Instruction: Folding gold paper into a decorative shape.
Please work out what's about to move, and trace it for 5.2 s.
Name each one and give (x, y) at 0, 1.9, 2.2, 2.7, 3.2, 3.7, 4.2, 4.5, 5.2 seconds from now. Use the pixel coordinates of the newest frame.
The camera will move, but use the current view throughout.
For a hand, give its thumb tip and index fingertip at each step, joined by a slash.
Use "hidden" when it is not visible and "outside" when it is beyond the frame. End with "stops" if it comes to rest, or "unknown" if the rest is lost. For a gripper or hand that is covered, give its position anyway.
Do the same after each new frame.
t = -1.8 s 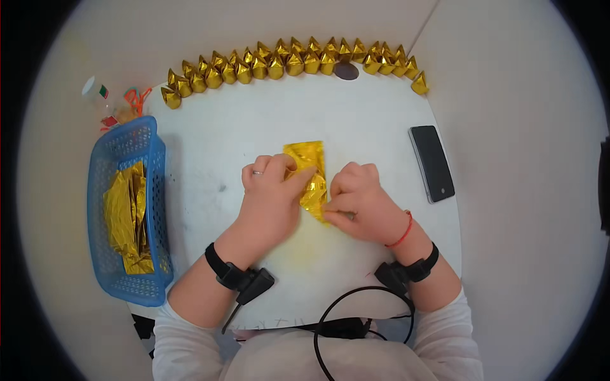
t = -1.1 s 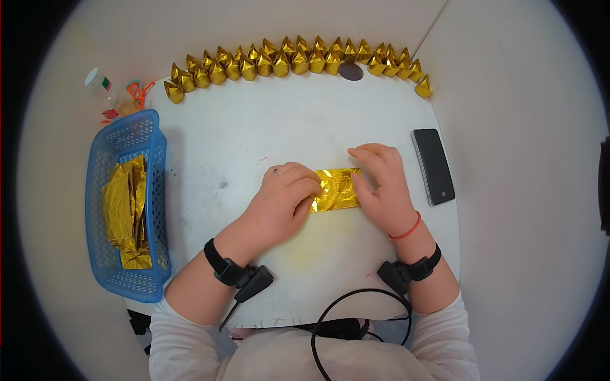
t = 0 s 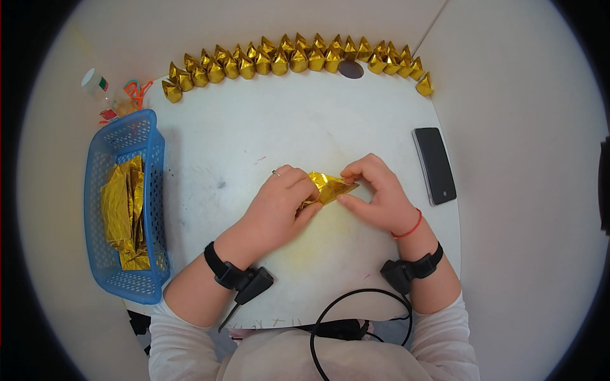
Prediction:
left hand: (315, 207)/(315, 198) (314, 202)/(323, 186) (301, 192)/(301, 177) (304, 191)/(309, 184) (304, 200)/(312, 198) (322, 217)/(323, 212) (312, 203)/(313, 199) stops
right hand: (345, 197)/(349, 180) (338, 194)/(342, 192) (341, 192)/(342, 190) (343, 190)/(342, 181) (347, 194)/(346, 190) (341, 214)/(348, 210) (339, 199)/(347, 198) (338, 198)/(347, 197) (337, 195)/(342, 192)

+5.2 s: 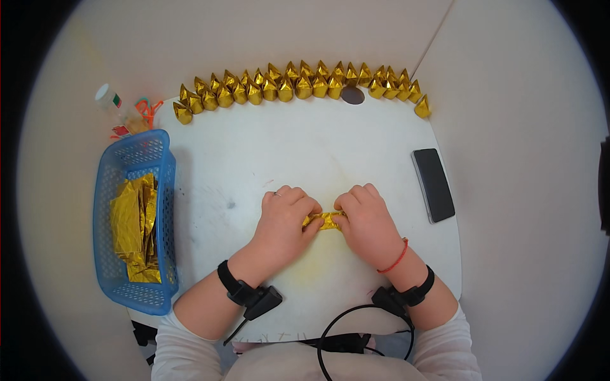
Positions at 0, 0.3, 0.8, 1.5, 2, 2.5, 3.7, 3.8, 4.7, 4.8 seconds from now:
gold foil paper: (326, 221) (325, 223) (326, 226) (328, 221) (330, 207) (330, 202) (312, 191) (313, 192) (324, 193) (327, 195)
left hand: (315, 222)/(317, 217) (316, 221)/(320, 213) (322, 227)/(322, 227) (320, 212)/(315, 215) (330, 216)/(326, 217) (329, 223)/(323, 211) (315, 193)/(316, 194) (316, 195)/(317, 195) (328, 220)/(329, 210) (329, 221)/(328, 214)
right hand: (340, 216)/(345, 214) (338, 217)/(341, 216) (334, 229)/(339, 228) (334, 222)/(338, 223) (337, 210)/(343, 213) (337, 204)/(342, 208) (337, 221)/(329, 214) (334, 221)/(331, 215) (333, 218)/(339, 213) (335, 213)/(341, 214)

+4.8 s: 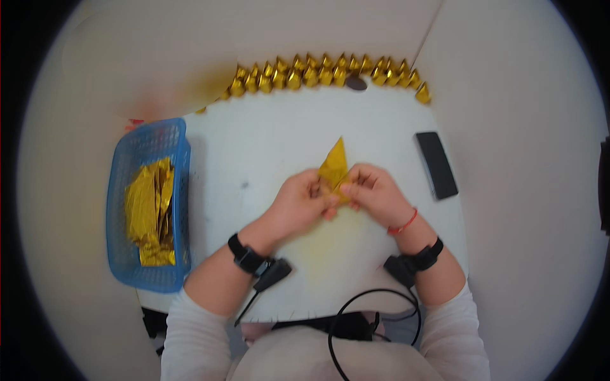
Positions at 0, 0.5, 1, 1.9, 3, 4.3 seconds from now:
gold foil paper: (335, 172) (344, 163) (341, 166) (340, 166) (339, 170) (337, 170)
left hand: (337, 197)/(336, 191) (330, 198)/(321, 188) (300, 348)/(301, 345) (335, 344)/(302, 331) (309, 366)/(285, 345) (312, 365)/(287, 344)
right hand: (342, 188)/(348, 189) (350, 173)/(358, 177) (347, 176)/(354, 178) stops

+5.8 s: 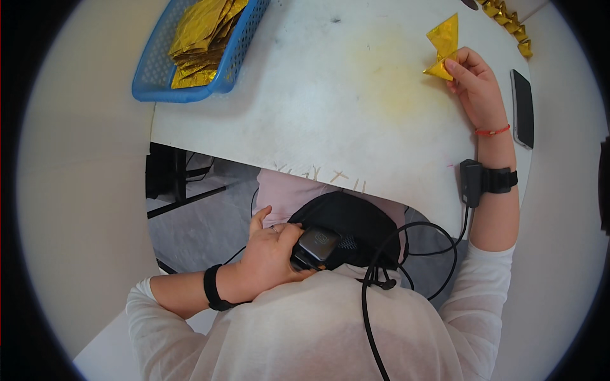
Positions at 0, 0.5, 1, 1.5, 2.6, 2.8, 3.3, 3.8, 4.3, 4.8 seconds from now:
gold foil paper: (443, 49) (441, 49) (445, 50) (449, 54) (437, 64) (432, 58) (441, 63) (444, 60) (443, 73) (426, 91)
left hand: (318, 268)/(303, 234) (318, 253)/(302, 229) (406, 89)/(397, 82) (437, 69)/(434, 69) (428, 59)/(424, 67) (422, 43)/(423, 50) (428, 63)/(425, 70) (431, 71)/(429, 69) (422, 58)/(431, 50) (415, 87)/(422, 80)
right hand: (450, 62)/(450, 65) (446, 62)/(451, 70) (449, 64)/(454, 71) (447, 66)/(449, 71) (448, 79)/(451, 71) (445, 84)/(445, 74) (449, 72)/(456, 69) (453, 65)/(459, 55) (451, 81)/(452, 72) (437, 96)/(438, 90)

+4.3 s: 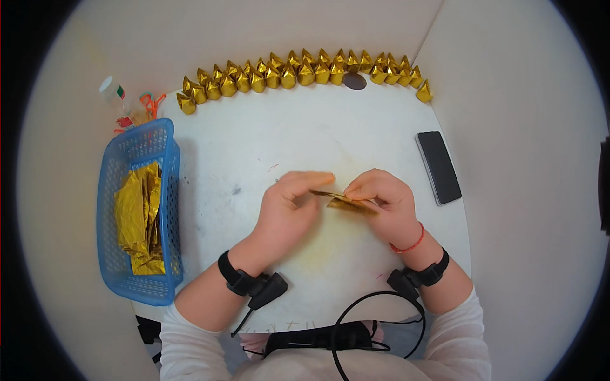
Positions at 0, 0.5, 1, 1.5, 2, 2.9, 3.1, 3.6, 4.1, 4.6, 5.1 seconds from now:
gold foil paper: (345, 202) (336, 221) (334, 212) (333, 211) (326, 203) (333, 207) (338, 202) (334, 201) (329, 203) stops
left hand: (322, 196)/(327, 184) (327, 220)/(330, 212) (321, 227)/(330, 213) (316, 227)/(329, 208) (324, 210)/(326, 190) (325, 189)/(332, 175) (325, 185)/(335, 180) (328, 191)/(331, 191) (325, 191)/(327, 194) stops
right hand: (355, 203)/(353, 197) (349, 219)/(346, 218) (345, 223)/(348, 218) (343, 220)/(352, 211) (342, 214)/(351, 197) (346, 196)/(346, 203) (352, 193)/(353, 201) (347, 195)/(349, 197) (343, 210)/(346, 205) (347, 206)/(352, 205) (344, 201)/(349, 199)

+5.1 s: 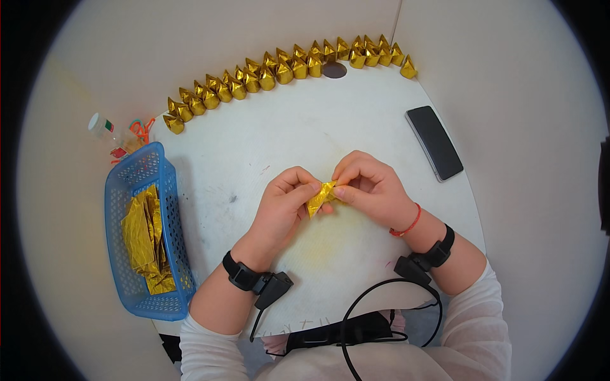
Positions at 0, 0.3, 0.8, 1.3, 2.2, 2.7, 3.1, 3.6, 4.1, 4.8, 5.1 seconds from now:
gold foil paper: (322, 196) (325, 195) (325, 188) (326, 183) (326, 188) (334, 201) (335, 208) (334, 209) (334, 208) (336, 198) (330, 197)
left hand: (316, 183)/(317, 187) (317, 183)/(318, 187) (313, 177)/(314, 184) (323, 188)/(320, 184) (331, 191)/(331, 184) (322, 186)/(329, 191) (323, 191)/(329, 199) (318, 185)/(324, 199) (320, 189)/(327, 199) (317, 181)/(325, 194) (310, 179)/(320, 193)
right hand: (340, 194)/(344, 190) (338, 194)/(339, 181) (336, 188)/(335, 181) (336, 187)/(342, 187) (345, 188)/(343, 184) (340, 199)/(341, 192) (344, 194)/(336, 197) (348, 189)/(337, 196) (347, 193)/(335, 195) (352, 179)/(338, 183) (346, 192)/(333, 188)

